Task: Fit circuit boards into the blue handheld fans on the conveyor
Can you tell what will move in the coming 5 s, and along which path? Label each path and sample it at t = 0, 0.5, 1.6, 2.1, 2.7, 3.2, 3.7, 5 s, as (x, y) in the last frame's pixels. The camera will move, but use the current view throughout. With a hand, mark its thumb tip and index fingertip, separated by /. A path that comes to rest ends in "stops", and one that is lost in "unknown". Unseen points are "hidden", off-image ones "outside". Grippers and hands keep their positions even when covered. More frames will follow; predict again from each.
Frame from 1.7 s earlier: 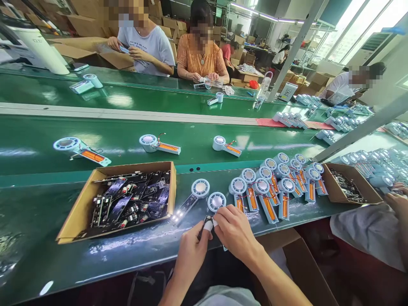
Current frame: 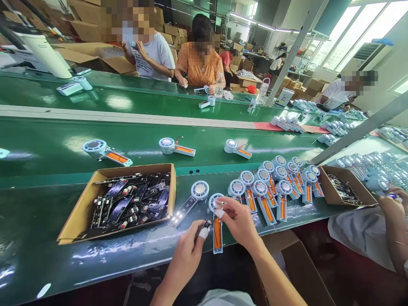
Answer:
left hand: (203, 231)/(207, 227) (201, 228)/(204, 228) (207, 228)/(204, 219) (205, 231)/(208, 222) (203, 229)/(210, 221) (200, 232)/(204, 212) (194, 238)/(214, 224) (202, 235)/(209, 223)
right hand: (218, 212)/(213, 206) (218, 224)/(207, 218) (218, 219)/(211, 221) (218, 217)/(211, 220) (215, 219)/(208, 218) (233, 222)/(219, 217) (221, 216)/(212, 216) (215, 223)/(207, 225)

